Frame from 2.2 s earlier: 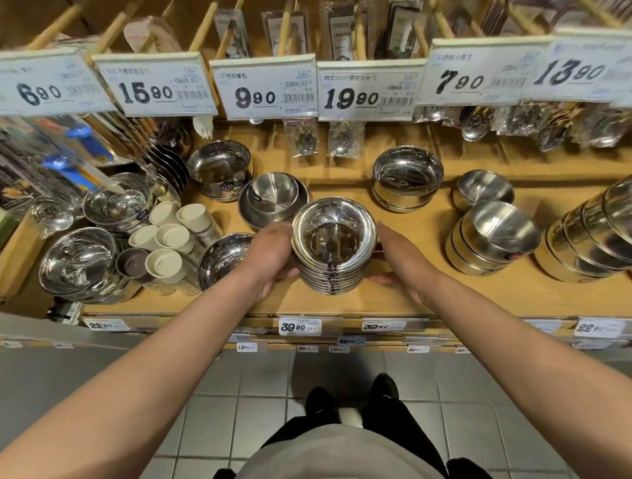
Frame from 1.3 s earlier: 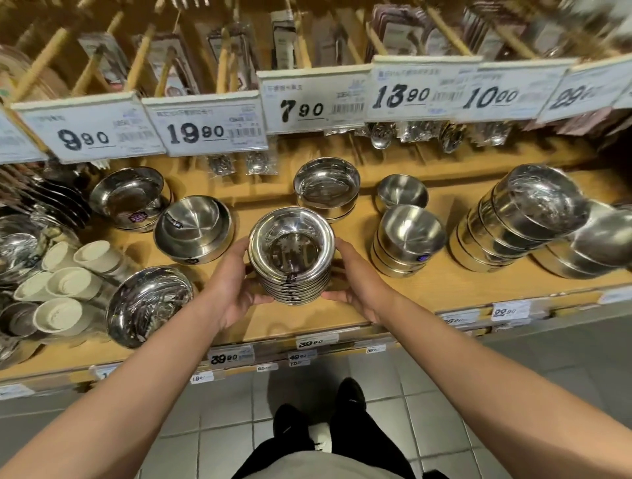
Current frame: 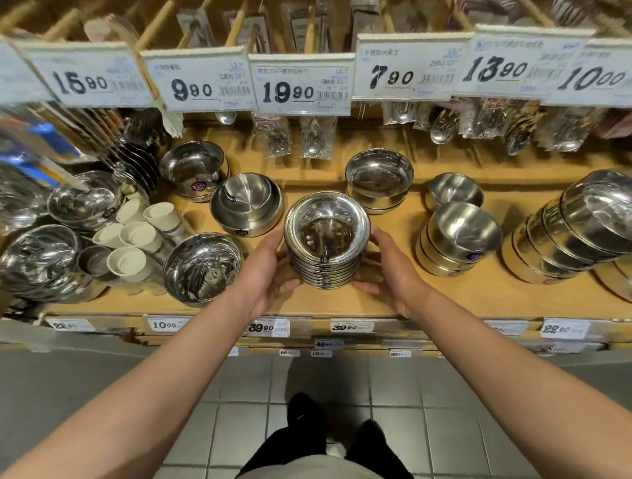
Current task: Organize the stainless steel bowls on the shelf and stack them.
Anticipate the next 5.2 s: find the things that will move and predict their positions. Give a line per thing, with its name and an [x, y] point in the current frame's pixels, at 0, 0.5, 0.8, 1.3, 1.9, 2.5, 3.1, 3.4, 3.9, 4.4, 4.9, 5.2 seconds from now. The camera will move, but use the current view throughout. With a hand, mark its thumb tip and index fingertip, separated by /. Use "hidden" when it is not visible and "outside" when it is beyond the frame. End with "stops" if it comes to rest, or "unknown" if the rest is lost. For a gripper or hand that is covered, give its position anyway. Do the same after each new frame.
polished steel bowl: [202, 269] [202, 269] [202, 269] [223, 260] [229, 253] stops
small brushed steel bowl: [246, 195] [246, 195] [246, 195] [246, 195] [246, 195] [246, 195] [247, 189] [244, 193] [247, 171] [300, 186] [317, 195] [330, 204]
wide brushed steel bowl: [246, 212] [246, 212] [246, 212] [246, 212] [246, 212] [246, 212] [246, 212] [246, 212] [246, 212] [254, 197] [263, 193] [257, 183]
left hand: [285, 231]/[304, 234] [240, 311]/[252, 306] [181, 314]/[180, 309] [188, 282]/[188, 282] [196, 272]/[201, 268] [171, 225]/[173, 221] [176, 238]/[179, 233] [176, 234]/[180, 228] [199, 210]/[201, 205] [225, 204]/[219, 209] [232, 201]/[232, 197] [230, 191]/[227, 192]
right hand: [370, 226]/[352, 234] [362, 277]/[353, 287] [295, 290]/[295, 287] [242, 269]/[248, 262] [248, 266]/[248, 256] [238, 186]/[243, 186] [262, 187]/[264, 193] [264, 198]/[264, 199] [263, 164]/[265, 170] [328, 197]/[320, 182] [342, 208]/[340, 192] [356, 217]/[354, 207]

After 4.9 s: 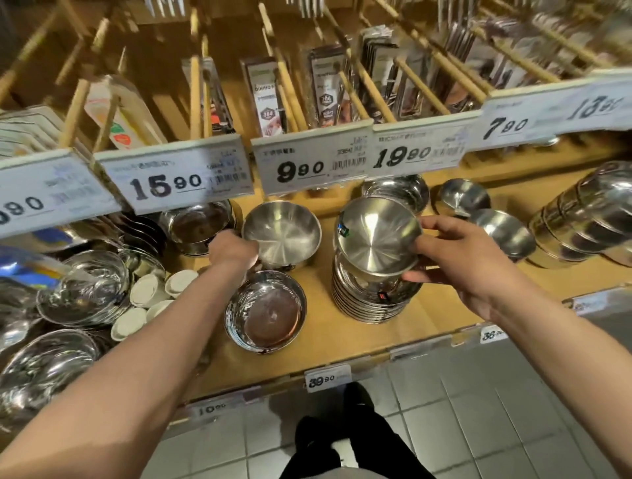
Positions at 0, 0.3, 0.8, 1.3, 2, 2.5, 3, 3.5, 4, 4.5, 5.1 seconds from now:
small brushed steel bowl: [377, 236] [394, 243] [479, 266] [451, 297] [452, 294] stops
wide brushed steel bowl: [281, 234] [280, 227] [275, 238] [349, 282] [555, 270] outside outside outside outside outside outside
left hand: [252, 249]/[248, 245] [253, 241]/[250, 242] [244, 264]/[239, 261] [305, 313]/[315, 309] [513, 297]/[512, 281] outside outside outside outside outside/[631, 213] [603, 275]/[606, 267]
right hand: [406, 245]/[400, 229] [425, 251]/[416, 240] [503, 285]/[495, 276] [470, 305]/[468, 300] outside outside outside outside outside outside outside

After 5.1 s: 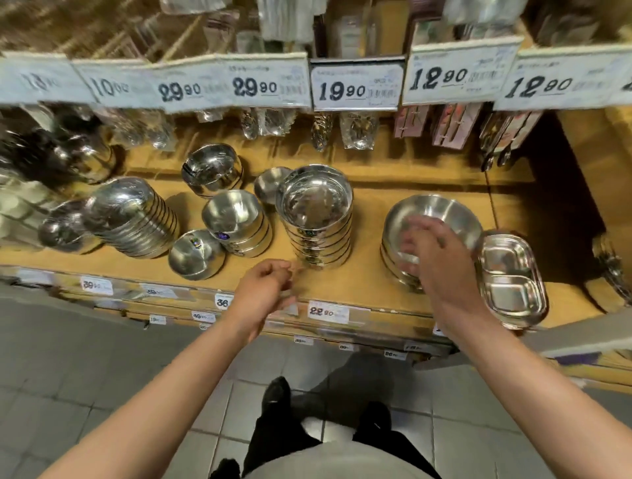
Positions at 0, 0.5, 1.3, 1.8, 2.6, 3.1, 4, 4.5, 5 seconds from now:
small brushed steel bowl: [196, 255] [196, 255] [199, 256] [159, 239] [178, 207] [225, 195] [233, 202] stops
left hand: [284, 273]/[293, 266] [153, 260]/[161, 255] [187, 263]/[187, 258] [143, 258]/[146, 248] [155, 216]/[151, 214] [209, 199]/[210, 199] [209, 190]/[214, 209] [209, 191]/[214, 201] [203, 188]/[224, 199]
right hand: [413, 222]/[401, 216] [260, 252]/[251, 248] [244, 261]/[255, 263] [160, 250]/[183, 236] [180, 215]/[202, 206] [235, 207]/[234, 198] [244, 205]/[247, 205] [249, 205]/[248, 203] [251, 204]/[245, 205]

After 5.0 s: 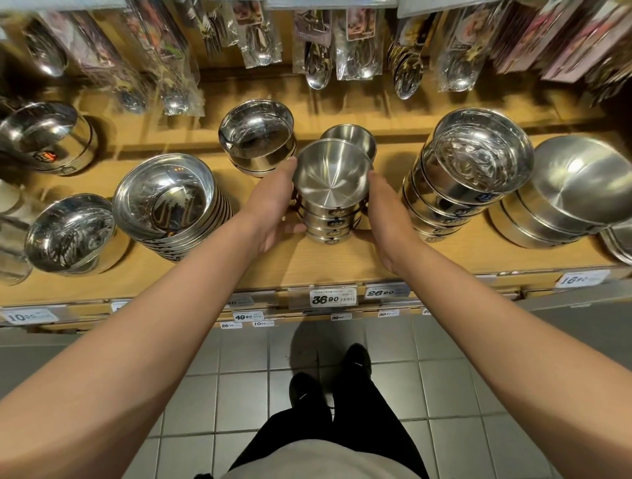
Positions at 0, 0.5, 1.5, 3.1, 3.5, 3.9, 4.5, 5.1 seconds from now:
small brushed steel bowl: [333, 175] [327, 181] [332, 187] stops
small brushed steel bowl: [351, 136] [351, 136] [351, 136] hidden [304, 112] [226, 107] [45, 154] [39, 161]
left hand: [294, 158]/[316, 170] [286, 167]/[296, 176] [304, 127]/[310, 124] unknown
right hand: [368, 172]/[347, 174] [364, 180]/[357, 169] [399, 192]/[393, 178] [405, 229]/[398, 214] [406, 203]/[395, 191] [362, 174]/[346, 169] [222, 167]/[223, 158] [260, 153]/[291, 162]

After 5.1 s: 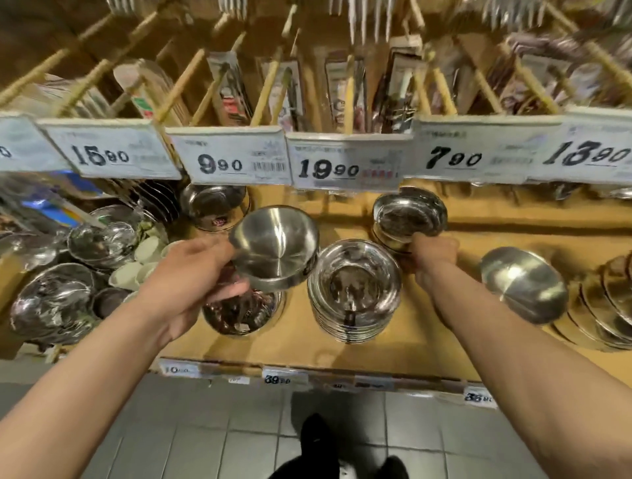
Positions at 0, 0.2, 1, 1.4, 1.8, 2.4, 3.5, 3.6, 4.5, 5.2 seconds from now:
small brushed steel bowl: [275, 247] [273, 238] [263, 254] [188, 305] [83, 329] [113, 308] [124, 313] [126, 312] [128, 316] [132, 317]
polished steel bowl: [409, 215] [410, 217] [413, 208] [354, 240] [237, 283] [234, 290] [241, 289] stops
left hand: [236, 252]/[250, 252] [237, 244]/[252, 241] [227, 269]/[241, 260] [146, 321]/[159, 312] [44, 341]/[51, 336] [79, 315]/[90, 307] [95, 319]/[103, 312] [93, 321]/[107, 311] [96, 322]/[107, 312] [98, 324]/[111, 312]
right hand: [411, 236]/[432, 244] [415, 236]/[431, 241] [435, 224]/[439, 228] [392, 250]/[393, 239] [273, 287]/[273, 280] [266, 289]/[261, 278] [269, 291]/[272, 284] [269, 291]/[271, 284] [267, 293]/[278, 283] [276, 290]/[275, 273]

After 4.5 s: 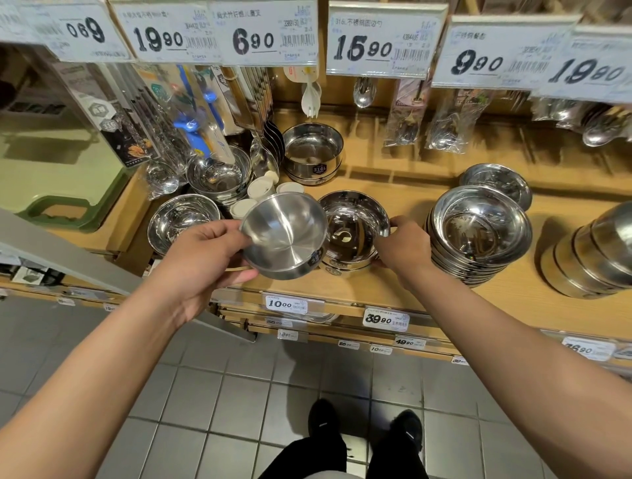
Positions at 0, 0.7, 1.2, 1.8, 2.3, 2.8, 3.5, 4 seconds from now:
small brushed steel bowl: [284, 234] [285, 237] [290, 235] [290, 235] [375, 213] outside outside outside
left hand: [250, 240]/[261, 231] [251, 241]/[261, 232] [256, 241]/[266, 232] [257, 244]/[267, 235] [332, 203]/[347, 200] outside/[616, 222] [626, 211]/[600, 220] [622, 208]/[619, 217]
right hand: [377, 236]/[382, 229] [386, 233]/[381, 219] [382, 234]/[390, 217] [376, 238]/[389, 222] [427, 200]/[413, 208] outside outside outside

